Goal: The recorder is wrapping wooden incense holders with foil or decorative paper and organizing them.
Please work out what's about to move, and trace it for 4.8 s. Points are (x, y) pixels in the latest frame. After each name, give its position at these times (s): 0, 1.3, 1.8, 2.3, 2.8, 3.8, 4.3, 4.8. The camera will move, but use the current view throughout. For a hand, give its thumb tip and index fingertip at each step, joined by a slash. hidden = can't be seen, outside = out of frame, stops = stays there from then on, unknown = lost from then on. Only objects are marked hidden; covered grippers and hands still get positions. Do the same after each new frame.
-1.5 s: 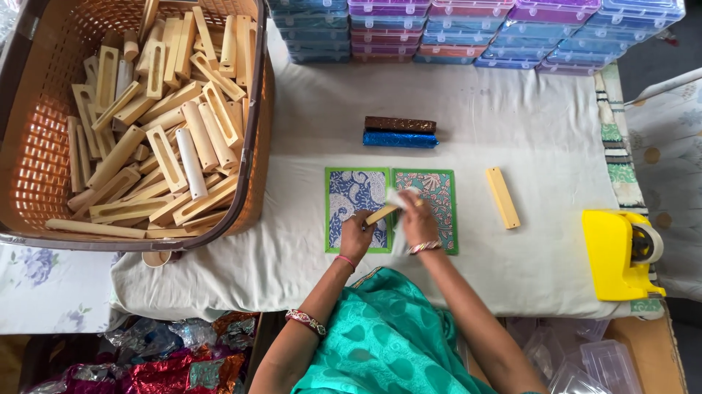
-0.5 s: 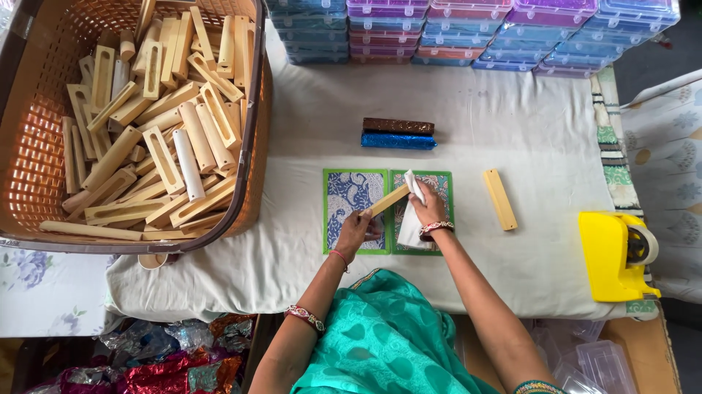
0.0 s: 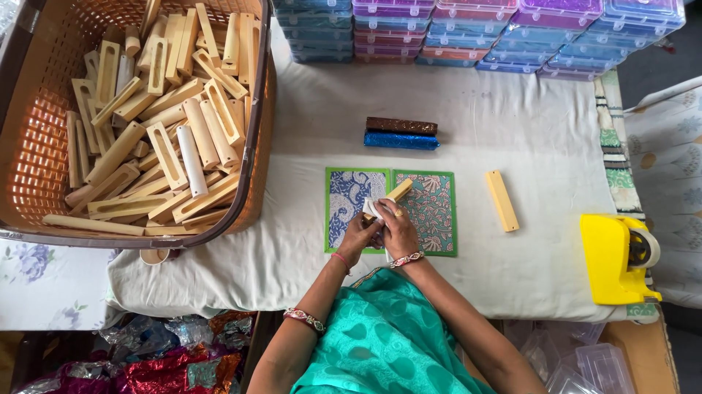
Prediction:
slotted wooden incense holder: (391, 199) (384, 198) (380, 199) (379, 202) (355, 205) (366, 198) (367, 200) (365, 205)
white wiping cloth: (374, 209) (380, 210) (390, 225) (388, 199) (363, 218) (382, 228) (362, 220) (387, 218)
left hand: (380, 217)/(378, 213) (371, 220)/(372, 200) (375, 215)/(373, 197) (389, 207)/(383, 198) (365, 206)/(355, 186) (348, 205)/(350, 197) (356, 220)/(343, 197) (357, 224)/(342, 203)
right hand: (390, 219)/(380, 200) (384, 209)/(379, 205) (393, 208)/(387, 200) (392, 192)/(390, 184) (370, 203)/(365, 189) (375, 205)/(374, 197) (359, 217)/(357, 205) (391, 189)/(391, 180)

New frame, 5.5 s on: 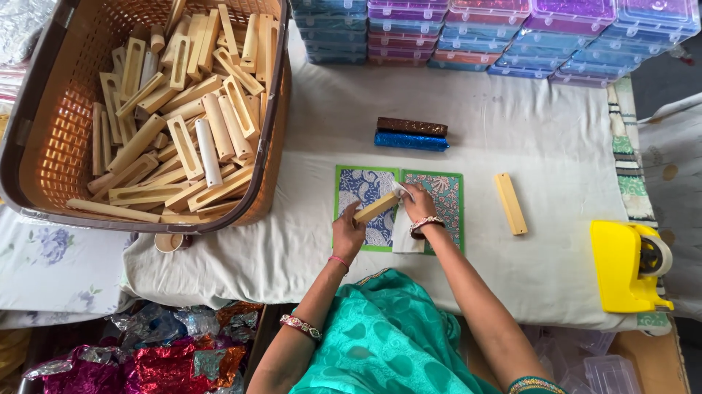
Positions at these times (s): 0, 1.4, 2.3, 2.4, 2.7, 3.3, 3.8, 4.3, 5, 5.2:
slotted wooden incense holder: (376, 208) (383, 210) (387, 213) (389, 211) (382, 206) (384, 208) (384, 207) (386, 210) (389, 214) (402, 207)
white wiping cloth: (404, 219) (389, 235) (407, 213) (402, 211) (376, 229) (405, 205) (391, 220) (397, 220) (402, 217) (410, 222)
left hand: (362, 222)/(359, 201) (365, 219)/(375, 225) (370, 211)/(390, 227) (373, 210)/(388, 226) (360, 207)/(373, 222) (372, 209)/(381, 221) (372, 211)/(380, 221) (372, 210)/(382, 224) (381, 213)/(388, 226) (386, 209)/(393, 224)
right hand: (403, 193)/(401, 184) (394, 223)/(385, 203) (401, 184)/(406, 186) (401, 188)/(405, 178) (376, 230)/(371, 218) (400, 190)/(403, 183) (383, 218)/(390, 209) (393, 206)/(396, 200) (404, 193)/(400, 185) (429, 173)/(410, 182)

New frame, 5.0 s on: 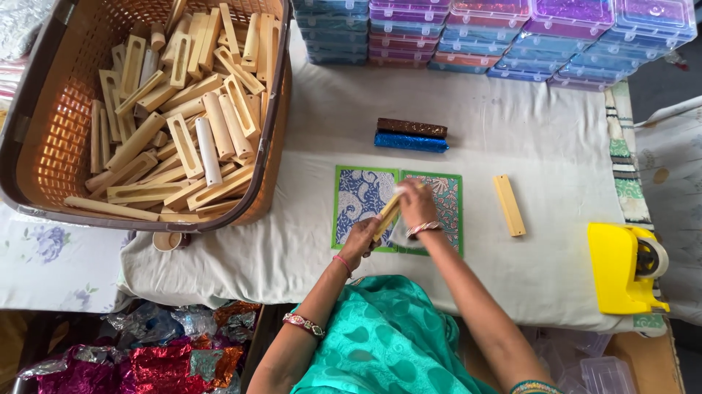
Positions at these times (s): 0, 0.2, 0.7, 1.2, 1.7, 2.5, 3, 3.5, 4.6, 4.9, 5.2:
slotted wooden incense holder: (387, 216) (400, 209) (408, 208) (400, 209) (402, 206) (395, 209) (389, 216) (398, 206) (362, 201) (353, 196) (361, 193)
white wiping cloth: (400, 219) (408, 223) (429, 207) (427, 188) (391, 224) (402, 237) (408, 226) (392, 210) (424, 216) (428, 215) (436, 203)
left hand: (379, 214)/(386, 228) (385, 211)/(392, 226) (386, 206)/(398, 220) (382, 208)/(391, 219) (384, 214)/(394, 222) (391, 213)/(393, 213) (389, 210)/(396, 217) (376, 205)/(396, 221) (352, 216)/(354, 220) (343, 220)/(320, 197) (343, 216)/(340, 200)
right hand: (402, 195)/(398, 187) (427, 175)/(408, 184) (452, 178)/(443, 179) (423, 188)/(431, 176) (395, 227)/(394, 213) (396, 234)/(406, 216) (403, 234)/(403, 225) (394, 225)/(388, 209) (441, 204)/(448, 190) (419, 224)/(434, 195) (435, 218)/(433, 195)

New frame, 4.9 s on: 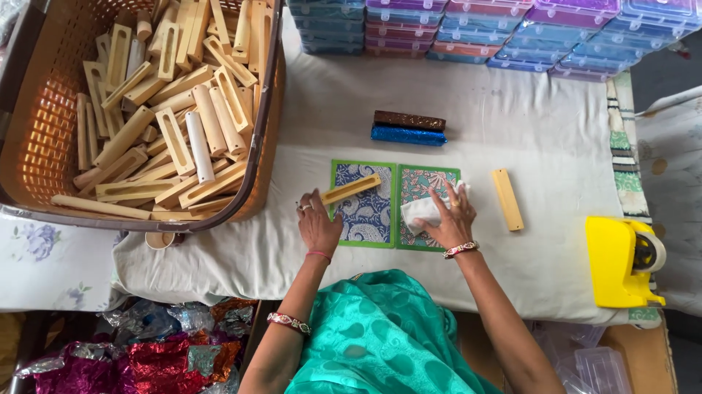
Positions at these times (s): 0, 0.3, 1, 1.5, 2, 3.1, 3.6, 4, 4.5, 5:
slotted wooden incense holder: (350, 190) (358, 187) (367, 200) (371, 199) (363, 207) (371, 199) (371, 200) (379, 199) (362, 195) (356, 204)
white wiping cloth: (426, 210) (434, 198) (360, 198) (358, 222) (369, 191) (358, 217) (395, 211) (387, 194) (376, 195) (379, 208)
left hand: (340, 214)/(316, 191) (339, 210)/(337, 194) (351, 217)/(361, 220) (356, 218)/(362, 219) (348, 217)/(357, 222) (353, 220)/(346, 197) (364, 205)/(354, 188) (384, 207)/(375, 175) (360, 206)/(349, 181) (347, 216)/(338, 199)
right hand: (416, 220)/(432, 190) (433, 214)/(431, 190) (360, 203)/(356, 193) (366, 234)/(357, 218) (376, 199)/(368, 184) (361, 220)/(356, 207) (399, 194)/(400, 189) (385, 202)/(390, 186) (386, 193)/(388, 182) (384, 193)/(382, 181)

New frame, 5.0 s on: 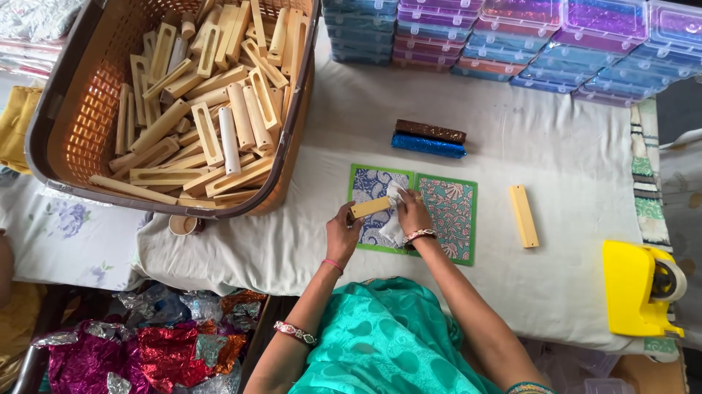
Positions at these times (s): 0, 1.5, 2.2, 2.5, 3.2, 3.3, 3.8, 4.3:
slotted wooden incense holder: (372, 207) (382, 206) (412, 210) (463, 231) (493, 241) (503, 234) (501, 227) (501, 227)
slotted wooden incense holder: (524, 216) (524, 216) (524, 216) (524, 216) (524, 214) (540, 213) (422, 220) (416, 216)
white wiping cloth: (393, 214) (402, 215) (416, 249) (513, 290) (538, 243) (554, 243) (446, 221) (403, 217)
left hand: (362, 219)/(354, 202) (368, 206)/(375, 218) (389, 211)/(394, 222) (450, 222)/(449, 236) (485, 227)/(480, 237) (493, 226)/(482, 226) (406, 223)/(406, 205) (387, 226)/(387, 211)
right hand: (398, 200)/(397, 188) (408, 204)/(405, 193) (423, 239)/(417, 230) (532, 283)/(534, 272) (531, 237)/(546, 228) (544, 238)/(562, 227) (446, 233)/(447, 218) (407, 229)/(408, 215)

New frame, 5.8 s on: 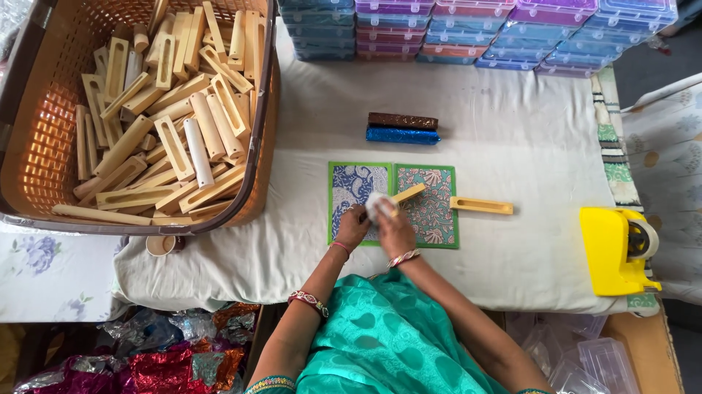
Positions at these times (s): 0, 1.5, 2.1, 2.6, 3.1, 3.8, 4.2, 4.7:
slotted wooden incense holder: (397, 199) (392, 195) (394, 193) (392, 195) (390, 190) (389, 188) stops
white wiping cloth: (377, 207) (410, 203) (375, 209) (422, 197) (378, 204) (376, 199) (392, 181) (404, 197)
left hand: (371, 219)/(369, 212) (374, 219)/(374, 198) (372, 219)/(371, 201) (374, 215)/(370, 203) (369, 205)/(371, 211) (366, 203)/(369, 213) (357, 198)/(370, 218) (359, 199)/(370, 219)
right hand: (383, 222)/(376, 205) (410, 198)/(406, 191) (382, 218)/(376, 205) (432, 191)/(427, 176) (388, 219)/(378, 200) (385, 216)/(372, 194) (400, 199)/(391, 176) (411, 197)/(406, 177)

